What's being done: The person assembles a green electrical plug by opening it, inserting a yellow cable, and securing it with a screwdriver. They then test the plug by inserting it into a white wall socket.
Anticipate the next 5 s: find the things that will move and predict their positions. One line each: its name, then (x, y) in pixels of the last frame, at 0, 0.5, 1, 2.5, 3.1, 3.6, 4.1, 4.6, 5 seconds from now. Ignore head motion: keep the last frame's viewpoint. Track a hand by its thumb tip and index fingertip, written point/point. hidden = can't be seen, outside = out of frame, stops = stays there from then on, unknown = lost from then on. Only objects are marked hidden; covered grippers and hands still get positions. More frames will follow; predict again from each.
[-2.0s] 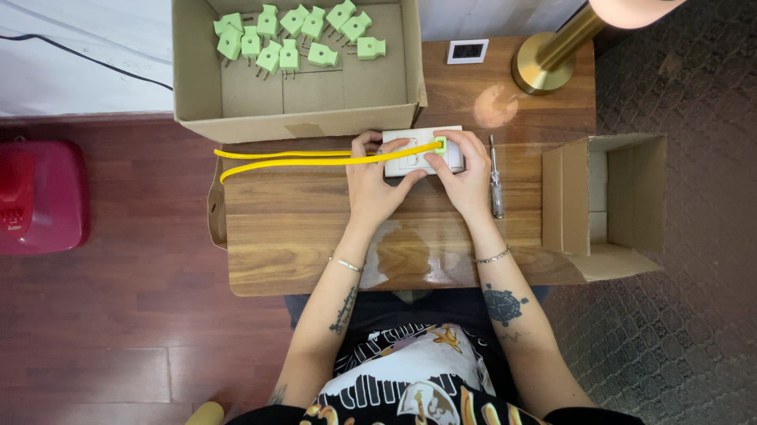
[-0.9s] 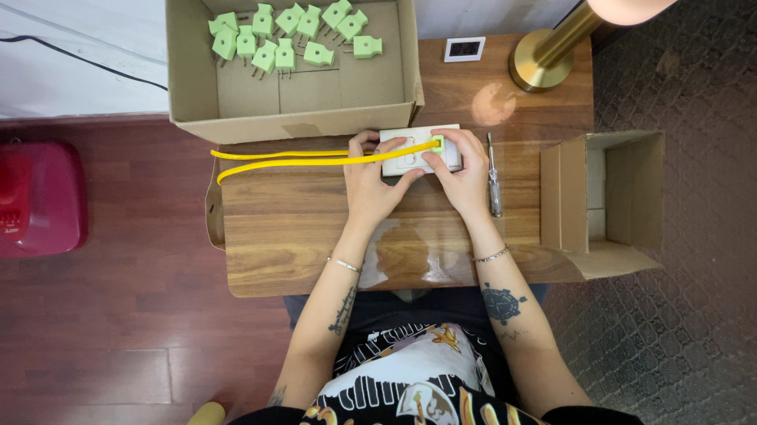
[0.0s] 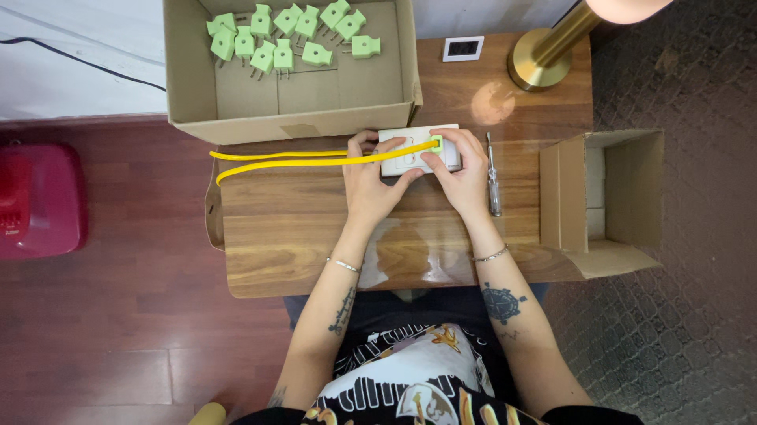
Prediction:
left hand: (424, 172)/(404, 138) (424, 171)/(404, 138) (424, 171)/(404, 138) (423, 172)/(411, 139) (424, 172)/(414, 136) (404, 155)/(392, 132) (408, 156)/(390, 133) stops

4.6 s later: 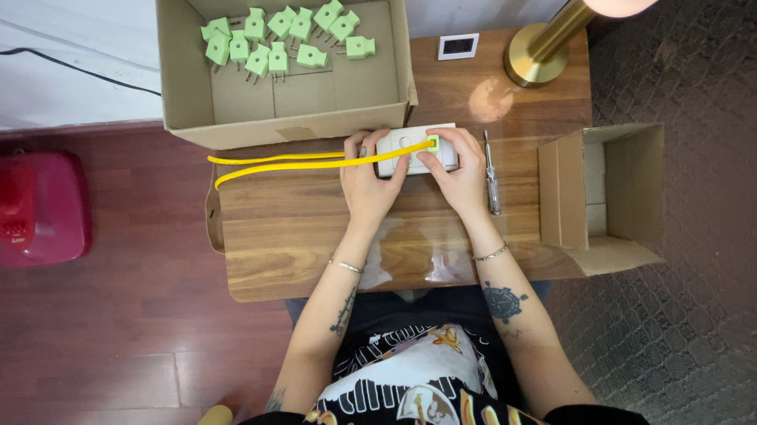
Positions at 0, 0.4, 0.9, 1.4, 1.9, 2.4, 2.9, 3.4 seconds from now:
left hand: (408, 157)/(389, 133) (408, 156)/(387, 131) (413, 157)/(387, 132) (420, 167)/(392, 134) (422, 176)/(394, 132) stops

